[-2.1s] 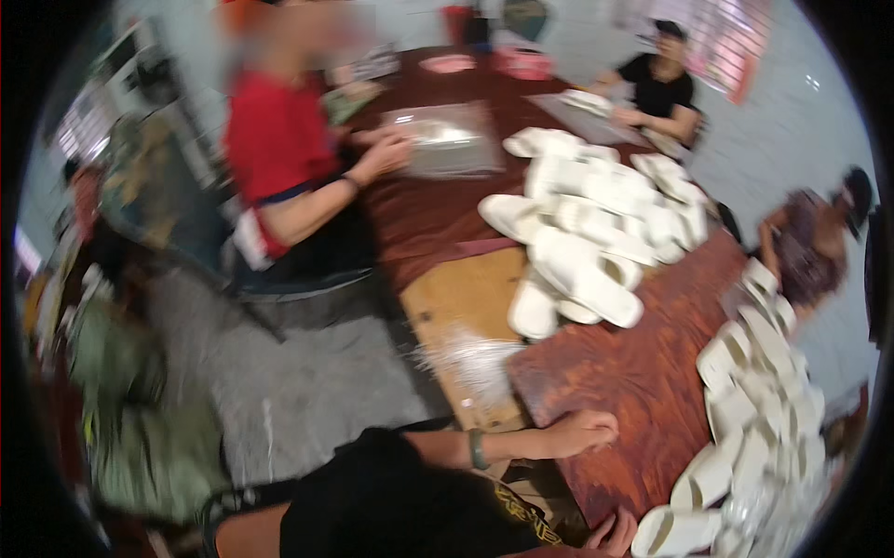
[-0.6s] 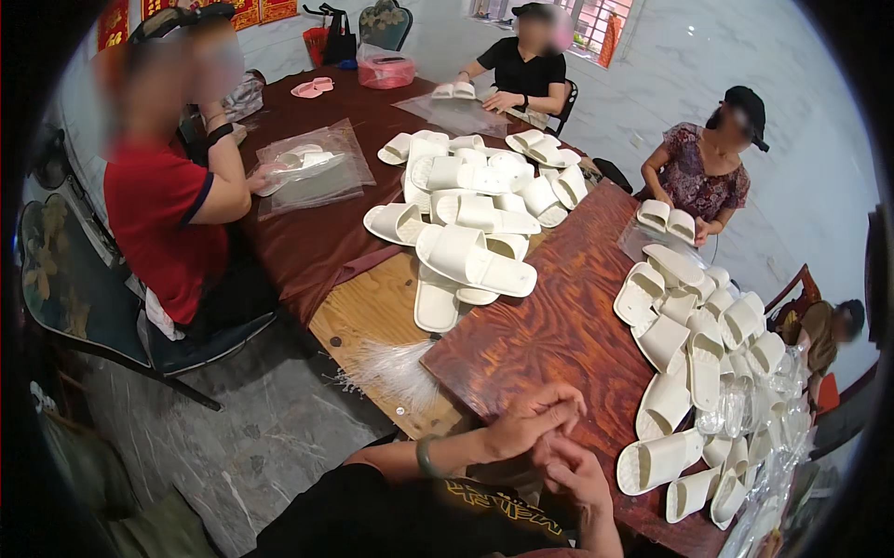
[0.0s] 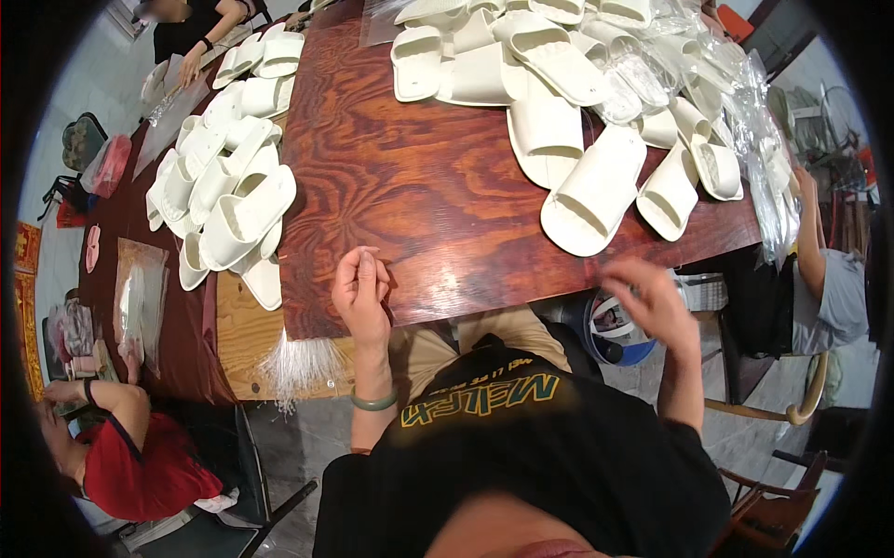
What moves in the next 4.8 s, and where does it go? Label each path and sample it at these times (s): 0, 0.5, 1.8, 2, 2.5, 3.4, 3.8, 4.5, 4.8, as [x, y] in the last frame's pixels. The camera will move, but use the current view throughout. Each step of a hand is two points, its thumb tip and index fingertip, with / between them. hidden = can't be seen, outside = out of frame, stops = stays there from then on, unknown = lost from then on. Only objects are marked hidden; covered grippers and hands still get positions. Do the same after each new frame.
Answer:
white slide slipper: [594, 193] [598, 207] [454, 267] [463, 281] [454, 286] [459, 286] [431, 294] [454, 282] [454, 282]
thin plastic loop tie: [384, 261] [394, 265] hidden hidden [494, 350] [367, 253] hidden hidden hidden
left hand: [364, 254]/[375, 248] [376, 261]/[385, 255] [348, 269]/[351, 258] [342, 273]/[352, 265] [466, 355]/[473, 341] [416, 308]/[413, 291] [363, 314]/[363, 312] [353, 188]/[370, 200] [350, 172]/[356, 162]
right hand: [610, 287]/[609, 273] [596, 165]/[598, 153] [455, 263]/[456, 229] [444, 274]/[436, 224] [527, 352]/[517, 350] [459, 261]/[446, 257] [506, 258]/[497, 255] [554, 216]/[538, 206] [559, 193]/[542, 181]

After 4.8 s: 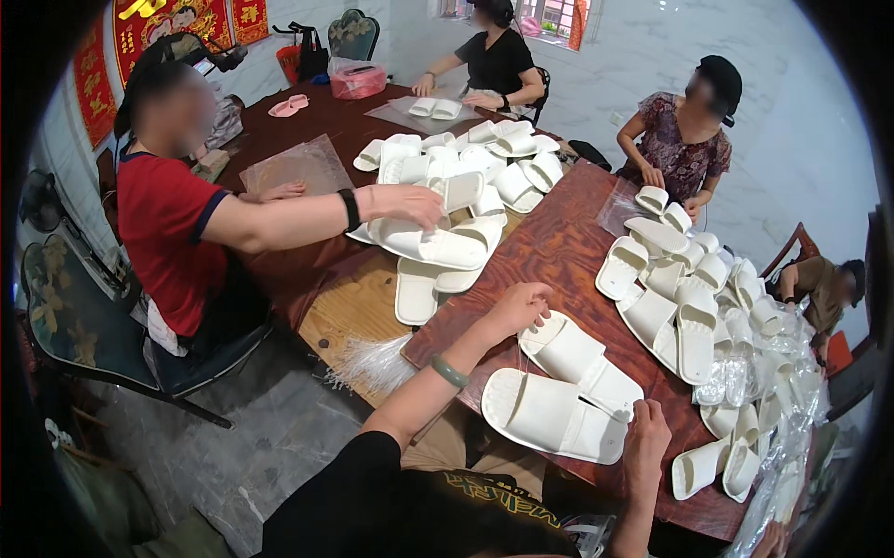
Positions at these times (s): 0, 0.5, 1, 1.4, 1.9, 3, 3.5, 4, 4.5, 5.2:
thin plastic loop tie: hidden hidden [589, 388] [600, 382] [515, 364] [532, 321] [549, 302] [545, 312] [543, 316] [546, 306]
left hand: [545, 304]/[552, 301] [546, 316]/[541, 316] [542, 333]/[539, 334] [547, 332]/[544, 331] [549, 344]/[550, 346] [531, 314]/[530, 313] [539, 305]/[542, 302] [536, 314]/[538, 310] stops
right hand: [640, 419]/[637, 404] [634, 388]/[636, 382] [626, 383]/[625, 380] [611, 362]/[610, 361] [575, 363]/[571, 354] [540, 322]/[535, 315] [560, 306]/[558, 307] [554, 318]/[553, 318] [552, 320]/[551, 319] [555, 312]/[555, 310]

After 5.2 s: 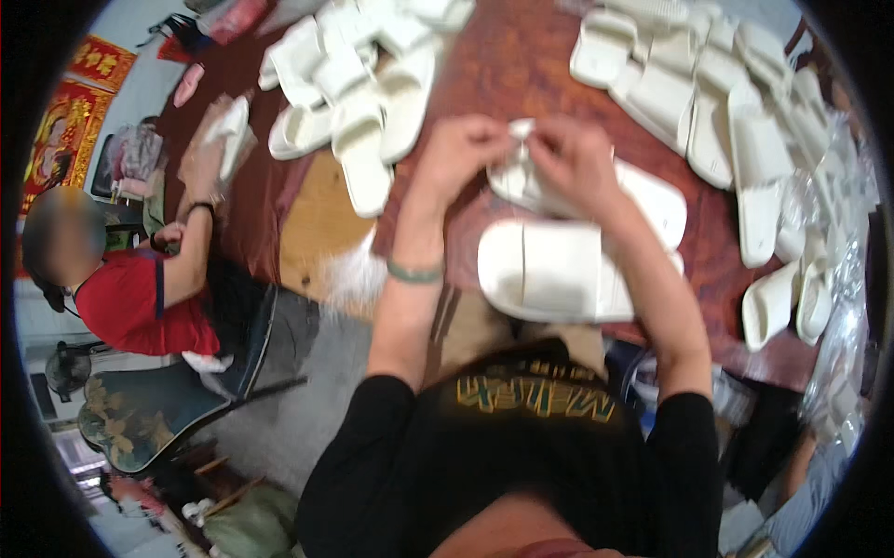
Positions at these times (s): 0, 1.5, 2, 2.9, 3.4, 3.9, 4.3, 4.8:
white slide slipper: [573, 272] [573, 272] [573, 272] [571, 268] [362, 146] stops
white slide slipper: [590, 188] [590, 188] [590, 188] [589, 187] [356, 85] stops
white slide slipper: [760, 170] [760, 170] [760, 170] [760, 170] [760, 170] [742, 175] [770, 175] [640, 223]
thin plastic loop tie: [521, 137] [530, 154] hidden hidden hidden hidden hidden hidden
left hand: [512, 144]/[513, 142] [522, 155]/[523, 158] [193, 255]/[166, 236] [527, 215]/[527, 211] [296, 106]/[299, 109] [268, 120]/[272, 116] [215, 223]/[247, 180] [329, 336]/[388, 273]
right hand: [533, 142]/[534, 137] [539, 152]/[542, 152] [548, 91]/[537, 98] [627, 151]/[617, 149] [596, 187]/[595, 179] [765, 170]/[770, 143] [784, 145]/[804, 139] [677, 180]/[677, 151]

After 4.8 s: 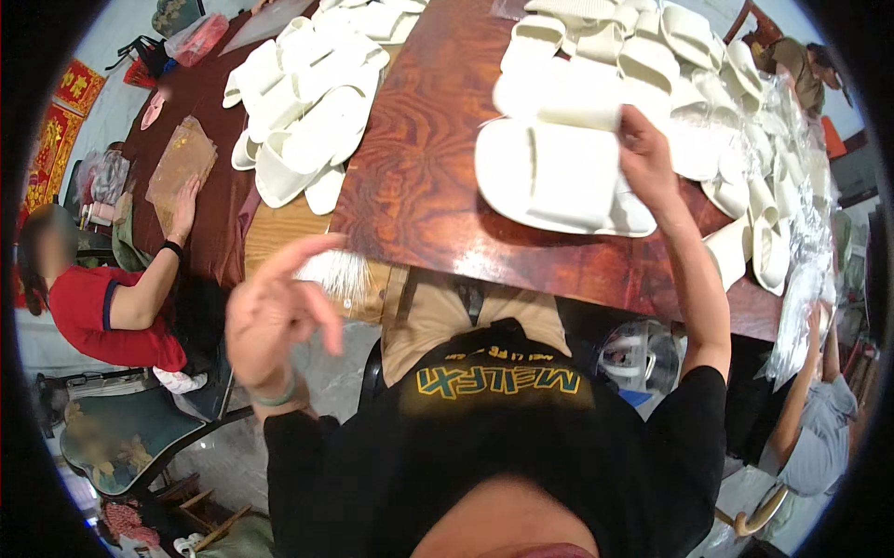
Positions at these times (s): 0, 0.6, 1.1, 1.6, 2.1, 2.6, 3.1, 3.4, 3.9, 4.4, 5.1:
white slide slipper: [566, 177] [522, 227] [522, 227] [538, 228] [534, 223] [517, 225] stops
white slide slipper: [576, 95] [515, 155] stops
thin plastic loop tie: hidden hidden [590, 261] hidden hidden hidden [445, 193] [453, 156] [450, 171] [564, 147] [460, 183]
left hand: [271, 277]/[326, 232] [488, 297]/[537, 241] [470, 271]/[478, 233] [461, 251]/[467, 228] [459, 238]/[457, 233] [419, 233]/[423, 234] [400, 167]/[390, 196] [442, 129]/[449, 128] [441, 157]/[444, 151] [456, 152]/[455, 141] [465, 158]/[465, 142]
right hand: [599, 137]/[596, 111] [504, 312]/[477, 288] [625, 267]/[616, 259] [569, 232]/[563, 232] [508, 222]/[499, 214] [563, 216]/[559, 216] [609, 191]/[594, 172] [595, 157]/[586, 145] [606, 146]/[596, 131] [588, 126]/[583, 121] [533, 136]/[524, 136]

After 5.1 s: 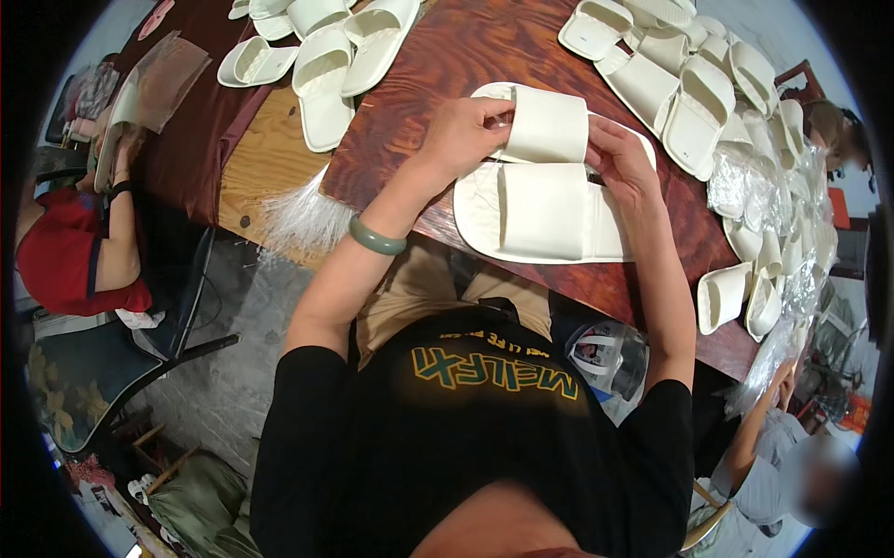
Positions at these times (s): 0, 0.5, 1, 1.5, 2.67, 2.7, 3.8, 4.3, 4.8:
white slide slipper: [562, 130] [558, 131] [557, 136] [552, 133] [522, 111] stops
thin plastic loop tie: [496, 151] hidden hidden hidden [405, 162] [416, 159] hidden hidden hidden
left hand: [513, 126]/[515, 108] [509, 128]/[512, 122] [489, 108]/[493, 103] [489, 127]/[492, 128] [402, 140]/[402, 138] [404, 146]/[403, 142] [426, 129]/[431, 122] [364, 135]/[359, 119] [352, 150]/[341, 116]
right hand: [588, 125]/[577, 120] [555, 117]/[543, 104] [539, 111]/[530, 103] [526, 120]/[514, 107] [588, 202]/[595, 183] [599, 223]/[606, 205] [671, 334]/[695, 324] [743, 377]/[774, 403] [754, 348]/[768, 360]

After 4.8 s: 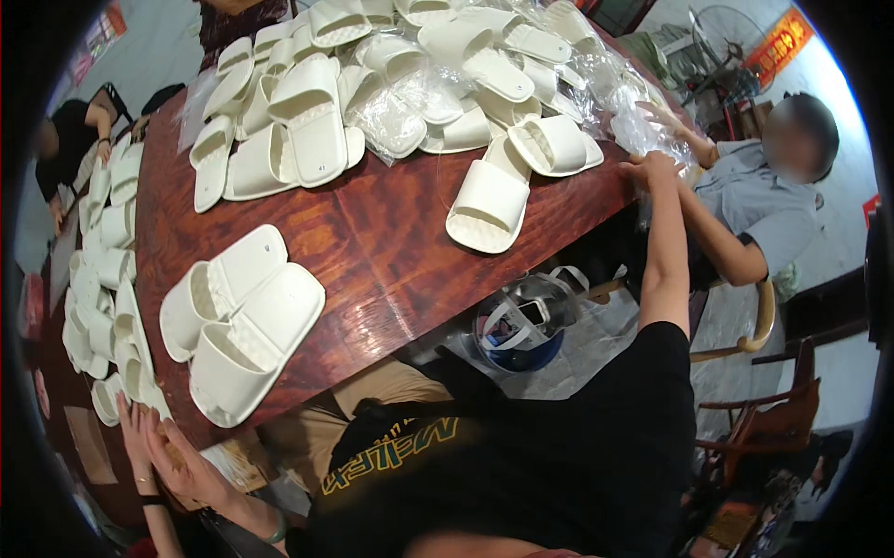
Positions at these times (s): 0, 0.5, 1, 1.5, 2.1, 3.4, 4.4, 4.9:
large clear plastic bag: [643, 137] [643, 136] [592, 163] [501, 227] [212, 455] [140, 445] [118, 438] [128, 490]
left hand: [166, 427]/[148, 414] [379, 352]/[379, 340] [635, 317]/[607, 233] [398, 311]/[401, 309] [162, 440]/[151, 392] [84, 454]/[83, 444] [111, 465]/[111, 471] [165, 422]/[155, 407]
right hand: [622, 169]/[648, 159] [638, 165]/[647, 163] [599, 276]/[606, 267] [365, 340]/[381, 335] [298, 414]/[117, 490] [216, 411]/[163, 407] [351, 297]/[323, 269] [271, 321]/[250, 306]

